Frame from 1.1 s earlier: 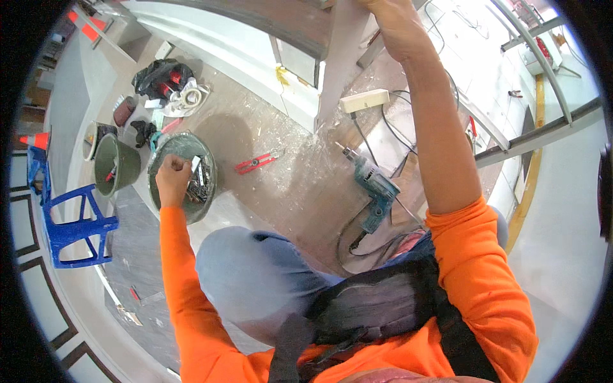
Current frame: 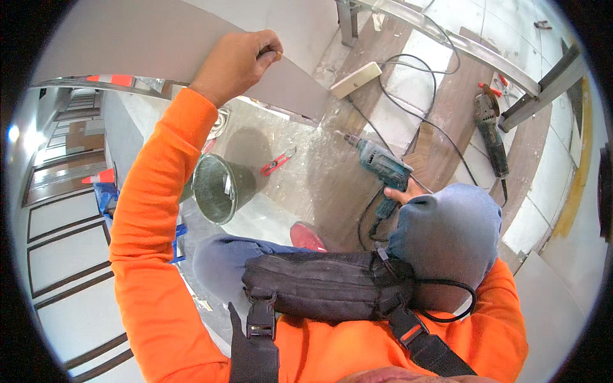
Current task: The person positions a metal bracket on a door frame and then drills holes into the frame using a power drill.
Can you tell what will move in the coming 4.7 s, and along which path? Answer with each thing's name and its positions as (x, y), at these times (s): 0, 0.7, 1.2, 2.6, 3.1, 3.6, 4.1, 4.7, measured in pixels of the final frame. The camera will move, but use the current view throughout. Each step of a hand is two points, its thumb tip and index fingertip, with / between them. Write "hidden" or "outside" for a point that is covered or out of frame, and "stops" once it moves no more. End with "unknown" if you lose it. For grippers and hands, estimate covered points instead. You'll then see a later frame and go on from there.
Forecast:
teal corded power drill: (385, 168) (423, 104) (394, 91) (357, 131) (346, 133) (343, 112) (362, 118) (355, 122)
small dark screw: hidden hidden (276, 32) (273, 74) (257, 82) (265, 78) stops
left hand: (274, 53)/(274, 48) (276, 38)/(279, 41) (278, 23)/(279, 35) (263, 72)/(264, 75) (230, 19)/(208, 17) (225, 17)/(208, 18) (255, 74)/(260, 65) (263, 73)/(267, 67)
right hand: (390, 184)/(394, 172) (448, 121)/(415, 109) (421, 110)/(394, 81) (376, 145)/(378, 104) (366, 149)/(371, 106) (371, 128)/(377, 92) (386, 140)/(386, 102) (380, 144)/(378, 104)

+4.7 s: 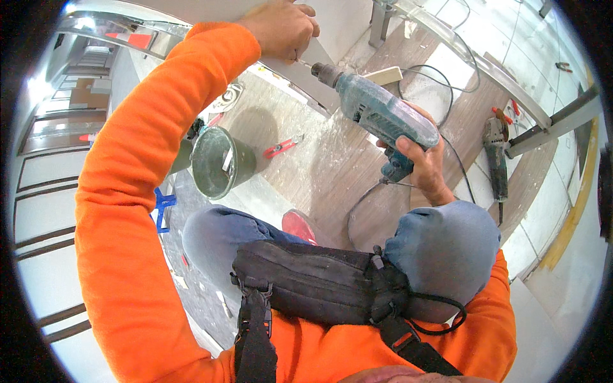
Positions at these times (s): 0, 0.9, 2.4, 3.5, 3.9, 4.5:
left hand: (293, 54)/(298, 49) (295, 49)/(305, 41) (292, 49)/(293, 47) (297, 48)/(297, 48) (293, 45)/(291, 45) (292, 25)/(279, 19)
right hand: (398, 141)/(400, 105) (391, 144)/(403, 101) (402, 139)/(411, 103) (404, 135)/(410, 99) (400, 132)/(408, 97) (403, 130)/(411, 93)

